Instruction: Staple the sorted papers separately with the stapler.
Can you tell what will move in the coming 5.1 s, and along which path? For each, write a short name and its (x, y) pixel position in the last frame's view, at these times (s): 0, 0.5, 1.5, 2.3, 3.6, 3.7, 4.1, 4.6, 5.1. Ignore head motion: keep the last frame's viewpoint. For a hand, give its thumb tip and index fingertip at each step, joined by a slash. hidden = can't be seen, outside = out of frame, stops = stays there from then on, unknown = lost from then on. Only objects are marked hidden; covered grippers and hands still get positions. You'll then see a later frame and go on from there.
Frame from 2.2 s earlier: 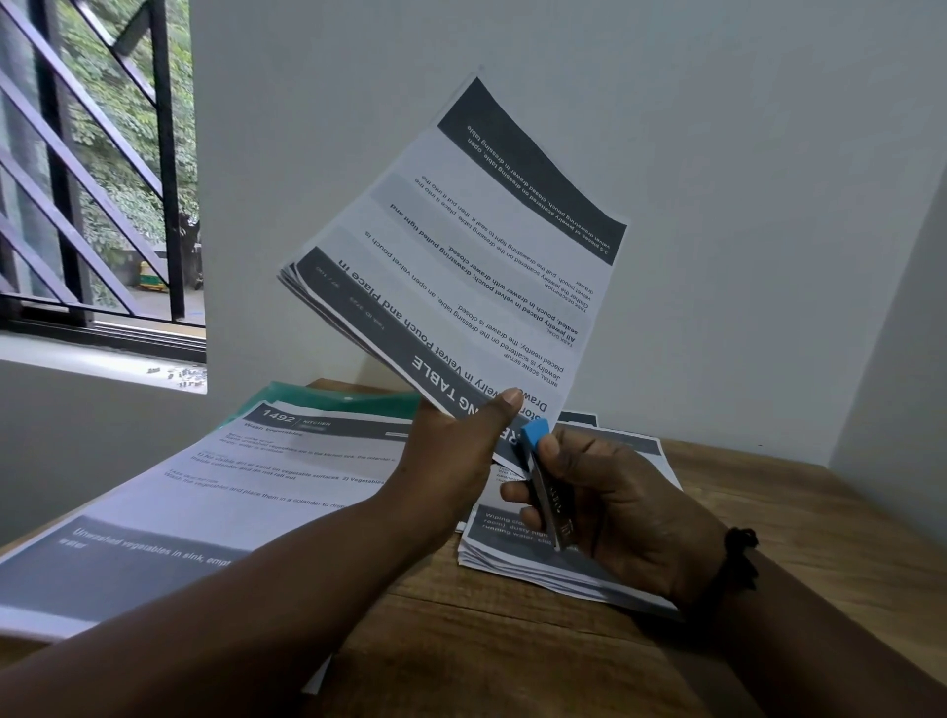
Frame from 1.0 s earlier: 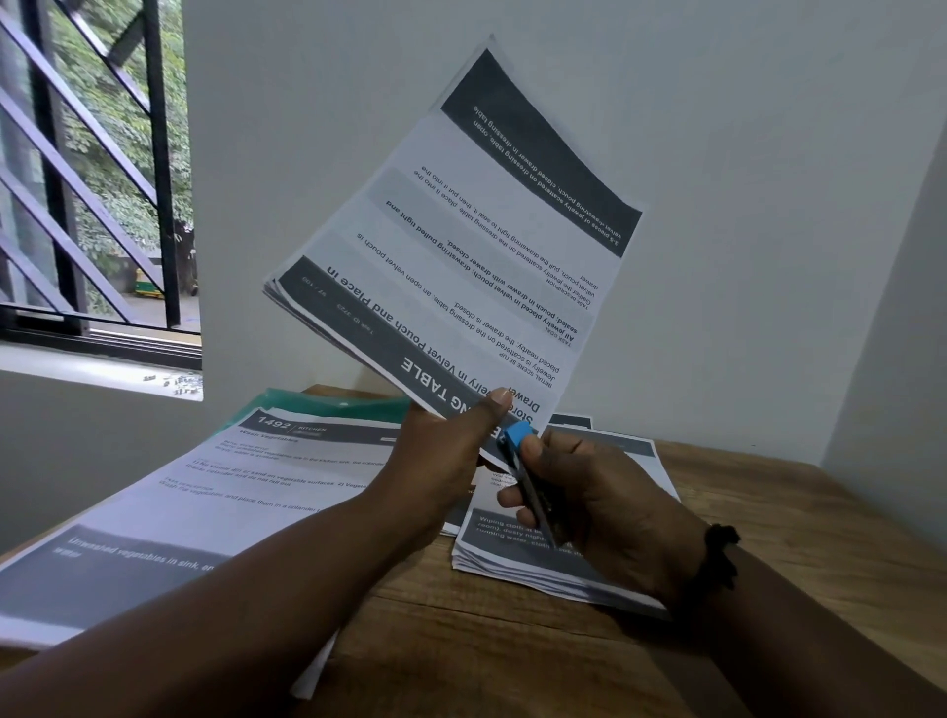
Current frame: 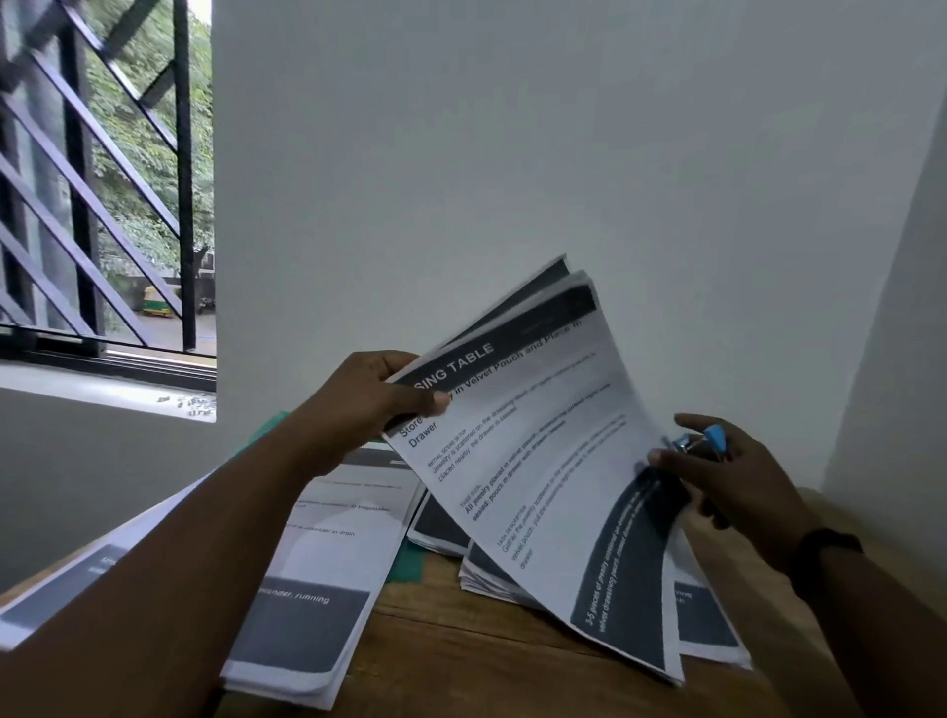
blue and silver stapler: (701, 446) (776, 429) outside (797, 499) (834, 549) (889, 537) outside (827, 491) (606, 498)
"Dressing Table" paper set: (540, 459) (669, 444) outside outside outside outside hidden hidden hidden
"Multi-Room" paper stack: (692, 600) (692, 600) (692, 600) (608, 535) (652, 448) (698, 437) (884, 555) (869, 578) (869, 578)
"1419" paper set with dark bands: (436, 526) (436, 526) (436, 526) (436, 526) (436, 526) (436, 526) (436, 526) (436, 526) (536, 495)
left hand: (443, 404)/(446, 388) (507, 431)/(491, 418) (799, 553)/(758, 501) (599, 476)/(550, 446) (535, 401)/(531, 400) (575, 404)/(575, 399) (761, 532)/(762, 498) (642, 474)/(605, 455) (517, 510)/(479, 482)
right hand: (657, 453)/(670, 420) (720, 450)/(736, 452) outside (756, 547)/(771, 538) (750, 509)/(751, 525) (814, 505)/(820, 512) outside (814, 522)/(826, 523) (585, 517)/(613, 506)

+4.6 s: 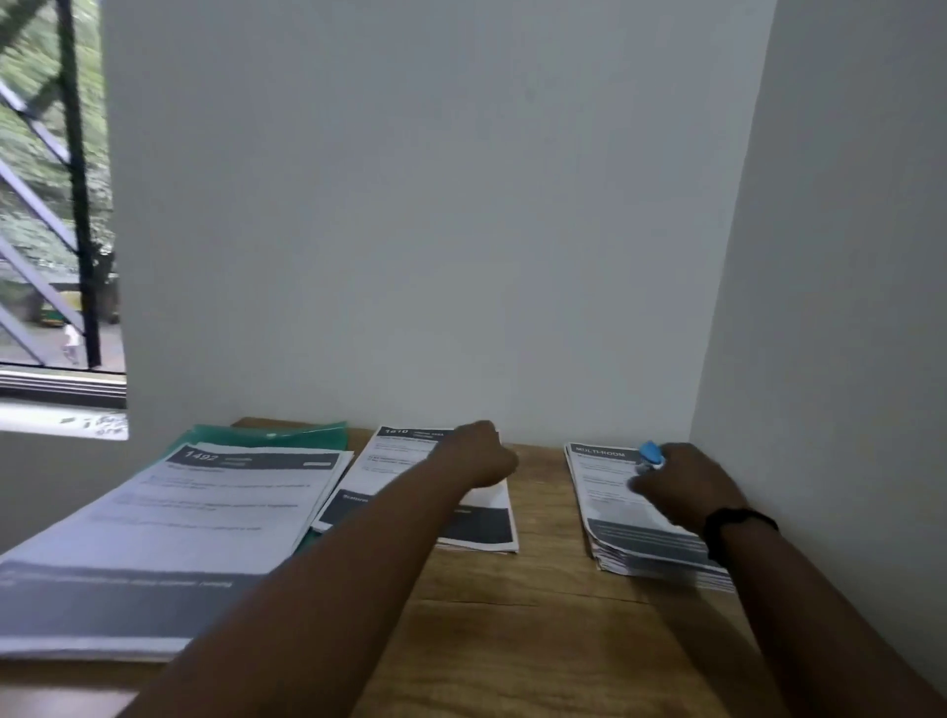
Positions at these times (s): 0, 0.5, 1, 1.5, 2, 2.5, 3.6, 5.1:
blue and silver stapler: (650, 457) (487, 479) (479, 470) (512, 459) (557, 436) (810, 465) (267, 509) (722, 400)
"1419" paper set with dark bands: (407, 481) (430, 482) (426, 483) (431, 479) (477, 471) (678, 453) (658, 532) (658, 532)
"1492" paper set with gray bands: (185, 533) (185, 533) (185, 533) (185, 533) (185, 533) (185, 533) (174, 539) (571, 384)
left hand: (517, 456)/(492, 443) (416, 496)/(384, 476) (414, 496)/(379, 468) (408, 502)/(378, 471) (437, 481)/(437, 479) (609, 464)/(595, 446) (82, 530)/(41, 538) (499, 387)/(500, 384)
right hand: (641, 483)/(649, 482) (472, 497)/(498, 485) (460, 507)/(484, 498) (475, 487)/(485, 495) (531, 470)/(548, 469) (758, 498)/(786, 502) (218, 550)/(282, 526) (672, 419)/(692, 417)

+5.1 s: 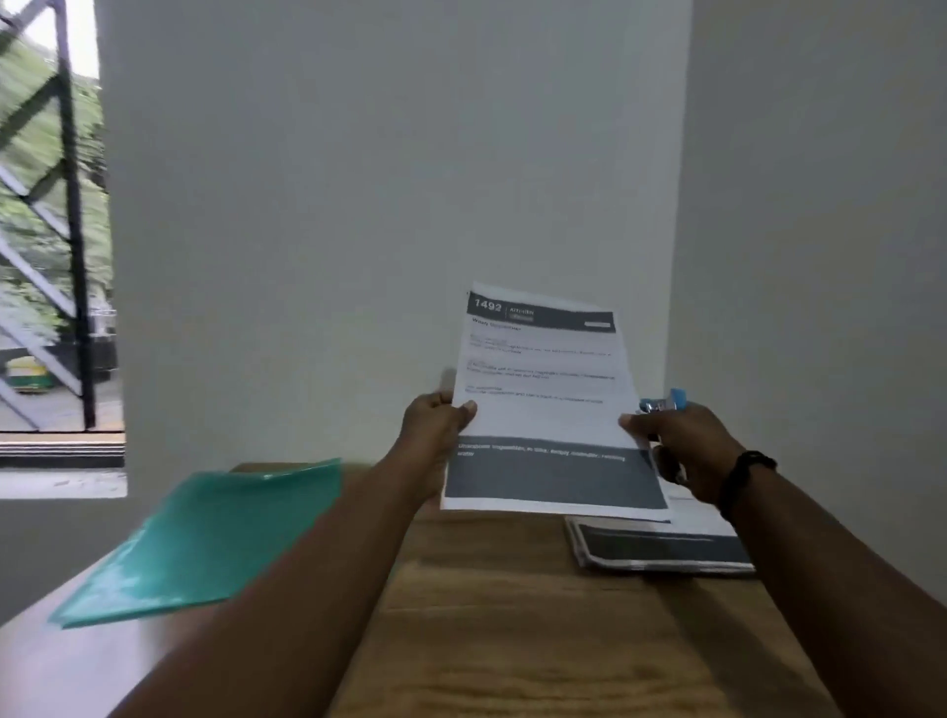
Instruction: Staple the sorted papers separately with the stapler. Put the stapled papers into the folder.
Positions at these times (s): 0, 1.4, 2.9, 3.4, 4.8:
blue and silver stapler: (666, 404) hidden (769, 661) stops
"1492" paper set with gray bands: (545, 403) (637, 524) (637, 524) (637, 524) (646, 510)
green plastic folder: (215, 536) (215, 536) (408, 540) (405, 562) (395, 558)
left hand: (483, 410)/(483, 407) (436, 531)/(413, 508) (402, 549)/(411, 515) (415, 550)/(401, 505) (488, 651)/(483, 566)
right hand: (633, 424)/(648, 421) (725, 668)/(690, 559) (391, 600)/(393, 562) outside/(383, 636) (609, 531)/(628, 552)

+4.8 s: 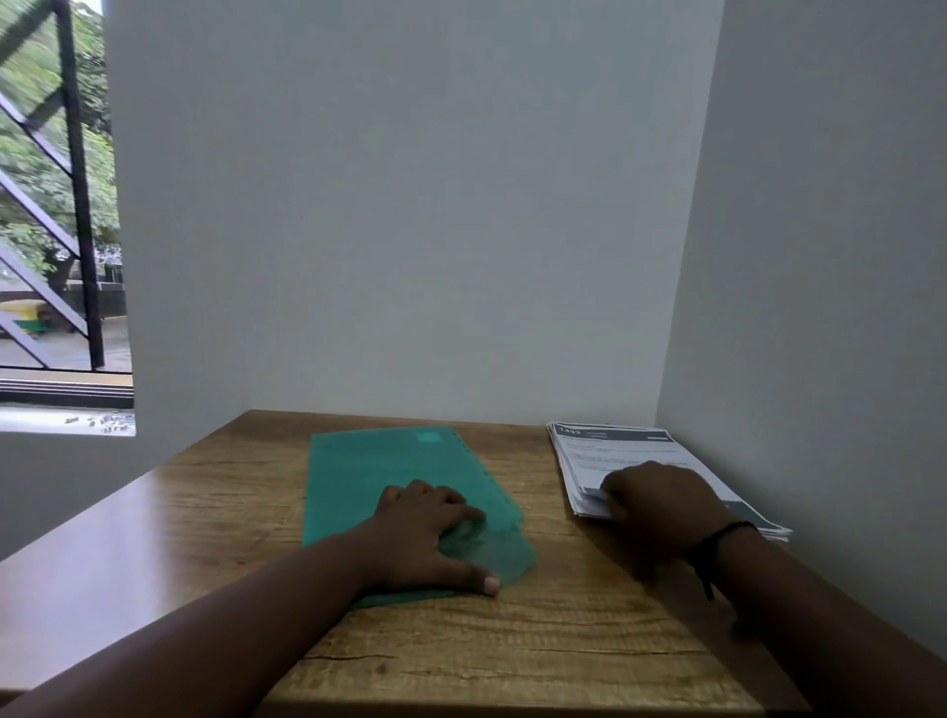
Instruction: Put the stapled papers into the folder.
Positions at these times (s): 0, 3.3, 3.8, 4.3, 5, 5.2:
"1492" paper set with gray bands: (644, 466) hidden hidden hidden (469, 558) (470, 565)
green plastic folder: (407, 496) hidden hidden hidden (352, 488) (365, 485)

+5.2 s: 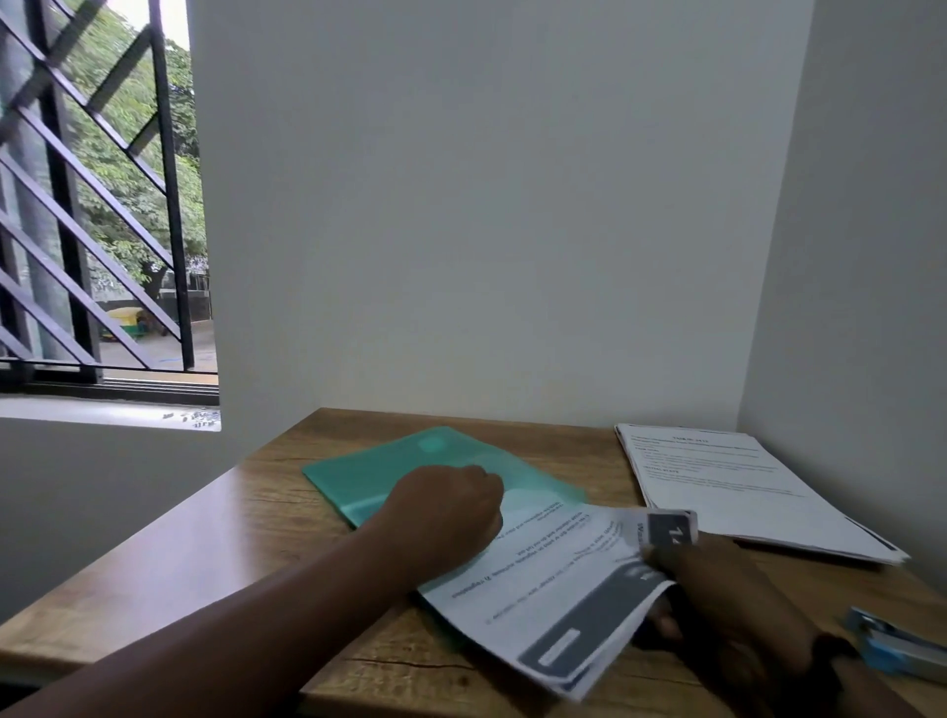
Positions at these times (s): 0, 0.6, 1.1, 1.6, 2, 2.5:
"1492" paper set with gray bands: (547, 577) (500, 553) (455, 525) (432, 502) (423, 493) (432, 486)
green plastic folder: (436, 489) (447, 498) (449, 504) (436, 506) (427, 507) (450, 500)
left hand: (496, 507)/(477, 505) (484, 559)/(455, 494) (482, 584)/(469, 499) (481, 576)/(464, 500) (477, 576)/(458, 502) (594, 561)/(568, 497)
right hand: (641, 565)/(618, 572) (597, 627)/(573, 564) (548, 586)/(533, 568) (497, 554)/(497, 533) (483, 541)/(507, 510) (657, 546)/(660, 504)

